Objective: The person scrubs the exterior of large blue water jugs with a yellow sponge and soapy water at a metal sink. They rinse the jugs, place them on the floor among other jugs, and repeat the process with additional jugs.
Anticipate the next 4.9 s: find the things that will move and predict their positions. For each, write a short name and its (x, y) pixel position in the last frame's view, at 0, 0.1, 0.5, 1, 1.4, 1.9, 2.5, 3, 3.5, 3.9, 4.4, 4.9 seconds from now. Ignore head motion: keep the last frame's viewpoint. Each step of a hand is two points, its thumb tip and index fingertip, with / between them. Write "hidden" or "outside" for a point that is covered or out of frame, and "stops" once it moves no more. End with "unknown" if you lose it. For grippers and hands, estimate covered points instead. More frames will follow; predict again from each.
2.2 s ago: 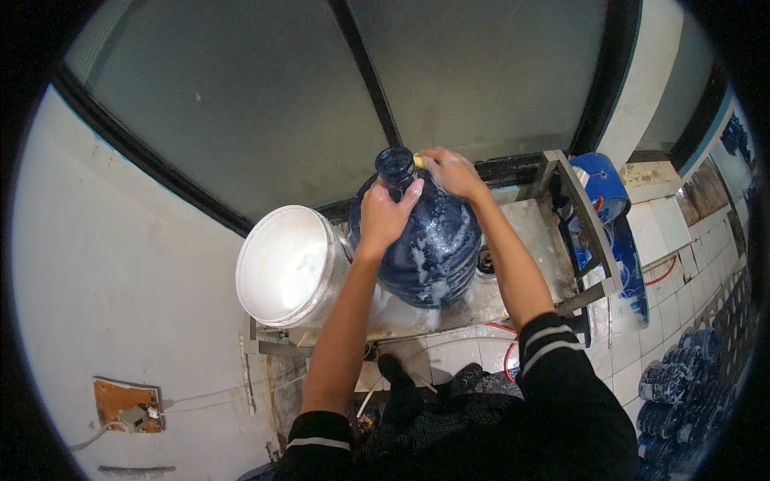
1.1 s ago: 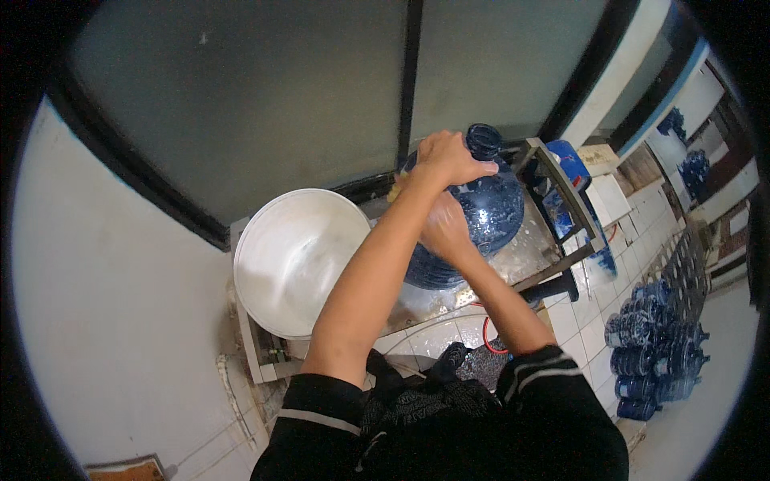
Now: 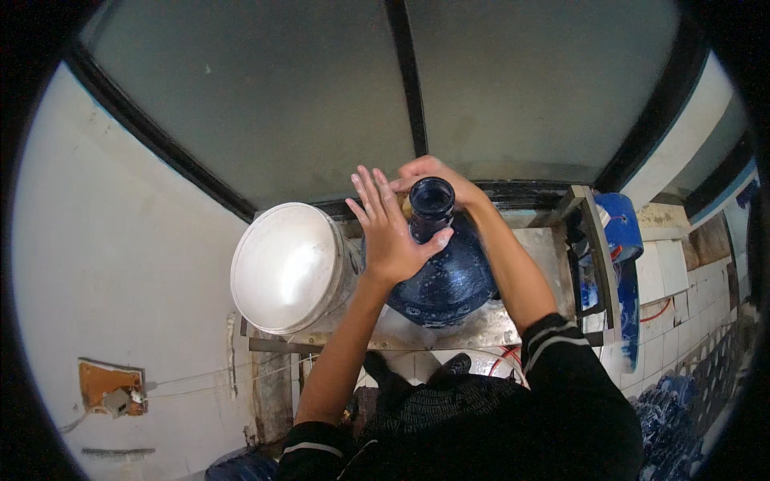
large blue water jug: (438, 262) (441, 260) (443, 259) (443, 249) (449, 251) (445, 256) (415, 260) (430, 261) (459, 273) (449, 286) (435, 272) (427, 264)
yellow sponge: (408, 206) (417, 203) (450, 193) (497, 265) (481, 251) (474, 247) (472, 300) (461, 299) (494, 330) (521, 349) (528, 311) (531, 306)
left hand: (449, 231)/(378, 172) (449, 233)/(381, 172) (441, 237)/(420, 209) (434, 234)/(422, 206) (423, 228)/(408, 198) (412, 220)/(397, 192) (355, 215)/(349, 195) (385, 211)/(370, 193) (431, 198)/(429, 187) (375, 174)/(379, 178) (360, 165)/(363, 173) (359, 159)/(363, 166)
right hand: (403, 190)/(414, 193) (430, 182)/(435, 186) (454, 187)/(452, 177) (502, 250)/(502, 229) (482, 249)/(478, 237) (480, 255)/(476, 244) (465, 297)/(471, 284) (453, 302)/(466, 292) (503, 329)/(499, 325) (527, 355)/(527, 344) (521, 316)/(516, 302) (525, 317)/(526, 305)

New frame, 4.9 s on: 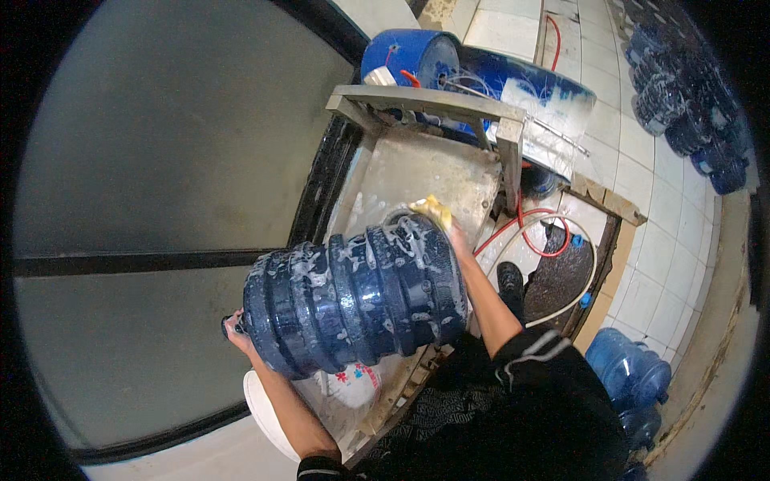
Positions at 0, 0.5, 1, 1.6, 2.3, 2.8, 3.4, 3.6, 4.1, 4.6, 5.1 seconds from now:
large blue water jug: (351, 297) (345, 306) (341, 299) (339, 296) (330, 300) (318, 311) (314, 309) (315, 306) (323, 300) stops
yellow sponge: (432, 212) (416, 234) (458, 301) (395, 299) (360, 334) (302, 333) (267, 358) (285, 357) (337, 354) (376, 332) (407, 267)
left hand: (230, 324)/(237, 324) (224, 326)/(233, 326) (227, 325)/(238, 322) (225, 331)/(228, 326) (237, 332)/(238, 330) (246, 337)/(244, 336) (249, 334)/(250, 338) (251, 335)/(253, 339) (251, 345)/(261, 344) (246, 353)/(253, 349) (243, 356)/(249, 352)
right hand: (437, 226)/(432, 214) (424, 234)/(410, 223) (455, 294)/(445, 284) (396, 292)/(397, 265) (362, 334)/(347, 310) (303, 333)/(284, 319) (280, 357)/(263, 347) (292, 356)/(267, 339) (342, 351)/(325, 336) (374, 324)/(376, 300) (406, 266)/(401, 243)

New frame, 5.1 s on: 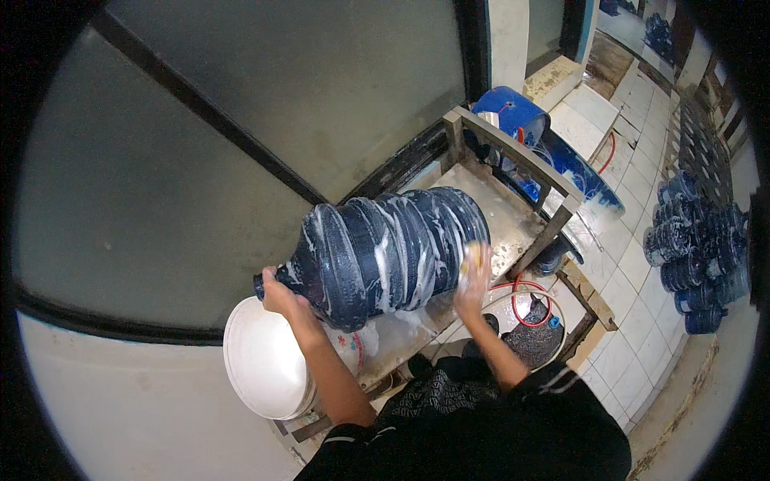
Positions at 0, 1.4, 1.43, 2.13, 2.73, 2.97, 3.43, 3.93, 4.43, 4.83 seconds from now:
large blue water jug: (385, 256) (370, 280) (372, 278) (400, 265) (395, 264) (397, 254) (397, 256) (412, 260) (403, 260) (395, 259)
yellow sponge: (467, 262) (455, 216) (454, 216) (483, 238) (434, 219) (410, 302) (391, 314) (336, 236) (449, 210) (465, 254)
left hand: (270, 265)/(277, 265) (244, 275)/(251, 274) (246, 273)/(252, 273) (279, 234)/(277, 231) (281, 235)/(282, 231) (280, 233)/(283, 230) (286, 244)/(288, 242) (300, 240)/(305, 242) (304, 236)/(306, 239) (279, 251)/(286, 249)
right hand: (465, 261)/(473, 242) (466, 229)/(454, 225) (462, 233)/(451, 231) (491, 245)/(494, 236) (446, 226)/(446, 210) (411, 298)/(416, 270) (393, 299)/(394, 271) (346, 252)/(345, 225) (449, 217)/(456, 203) (462, 248)/(476, 231)

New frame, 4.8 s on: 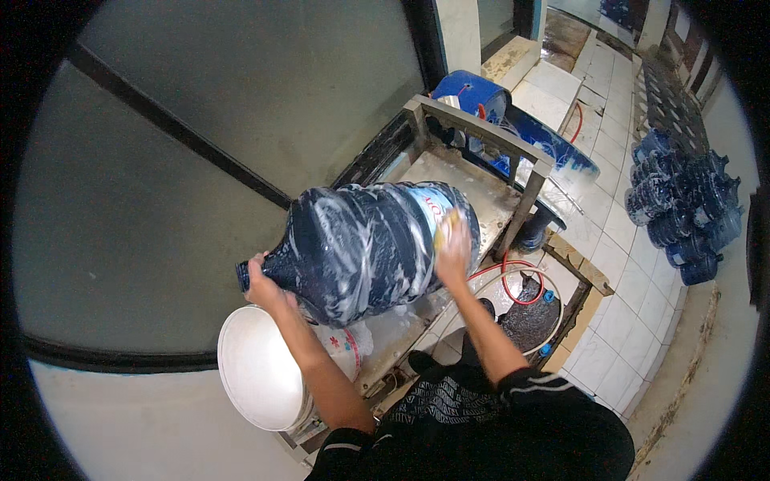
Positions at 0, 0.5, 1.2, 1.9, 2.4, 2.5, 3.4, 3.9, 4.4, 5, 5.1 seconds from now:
large blue water jug: (371, 250) (365, 256) (368, 279) (365, 259) (354, 252) (355, 250) (334, 240) (333, 236) (330, 235) (340, 242) (344, 245)
yellow sponge: (442, 236) (470, 259) (467, 233) (433, 220) (398, 211) (386, 203) (338, 236) (302, 271) (313, 293) (420, 255) (429, 218)
left hand: (256, 260)/(263, 257) (243, 280)/(247, 276) (236, 297)/(240, 293) (241, 265)/(240, 263) (237, 266)/(239, 265) (239, 263)/(244, 261) (245, 262)/(252, 263) (251, 256)/(256, 261) (246, 261)/(249, 266) (241, 287)/(244, 283) (242, 292)/(240, 290)
right hand: (437, 230)/(449, 211) (466, 249)/(459, 243) (462, 237)/(446, 239) (438, 230)/(438, 214) (401, 219)/(397, 203) (394, 210)/(390, 198) (333, 259)/(318, 242) (306, 299)/(285, 272) (316, 288)/(307, 261) (416, 237)/(423, 222) (425, 212)/(435, 200)

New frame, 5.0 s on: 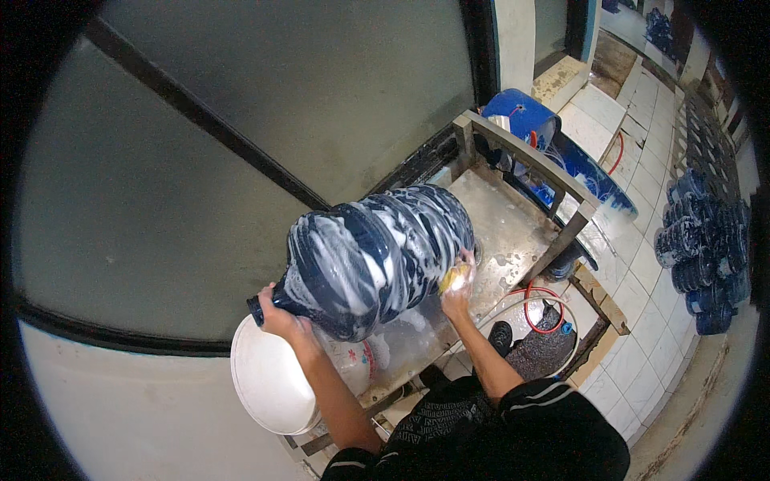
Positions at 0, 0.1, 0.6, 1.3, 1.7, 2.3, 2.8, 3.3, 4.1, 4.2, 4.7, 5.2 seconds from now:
large blue water jug: (375, 259) (379, 260) (383, 283) (376, 267) (345, 291) (350, 280) (344, 282) (343, 287) (336, 299) (336, 299) (369, 295) (623, 356)
yellow sponge: (454, 279) (467, 243) (479, 271) (519, 228) (388, 236) (361, 209) (342, 190) (351, 176) (301, 369) (301, 389) (301, 389) hidden
left hand: (266, 289)/(269, 285) (267, 294)/(264, 292) (253, 310)/(253, 305) (277, 250)/(273, 248) (351, 223)/(339, 216) (361, 238)/(356, 217) (359, 237)/(322, 205) (357, 227)/(302, 210) (374, 376)/(357, 349) (370, 382)/(361, 358) (352, 352)/(339, 331) (578, 382)/(560, 330)
right hand: (452, 260)/(461, 246) (465, 236)/(476, 224) (481, 252)/(464, 250) (509, 233)/(506, 223) (382, 229)/(372, 208) (325, 303)/(316, 287) (345, 210)/(337, 203) (343, 204)/(339, 192) (292, 377)/(278, 364) (281, 359)/(258, 342) (336, 259)/(352, 224) (662, 360)/(684, 339)

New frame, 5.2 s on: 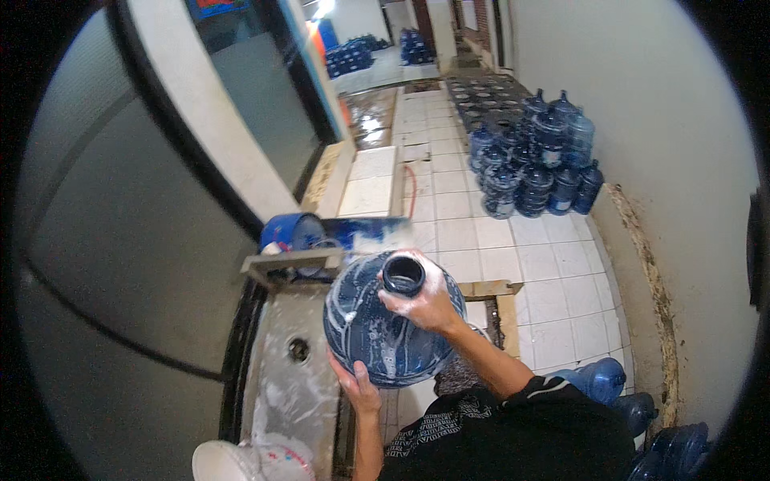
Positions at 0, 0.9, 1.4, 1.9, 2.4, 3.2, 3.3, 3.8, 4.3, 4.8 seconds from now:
large blue water jug: (392, 320) (506, 212) (481, 139) (485, 103) (494, 95) (503, 114) (503, 115) (501, 118) (501, 118) hidden
left hand: (358, 363)/(329, 345) (517, 194)/(507, 186) (489, 120)/(480, 114) (489, 85)/(483, 80) (500, 80)/(497, 77) (509, 105)/(507, 102) (509, 107)/(507, 104) (502, 117)/(494, 109) (535, 156)/(541, 151) (572, 188)/(578, 187)
right hand: (380, 296)/(388, 268) (503, 194)/(509, 173) (564, 160)/(569, 162) (522, 136)/(525, 138) (548, 155)/(553, 159) (510, 191)/(512, 198) (507, 188)/(509, 195) (501, 208)/(504, 216) (501, 224)/(504, 231) (532, 241)/(535, 250)

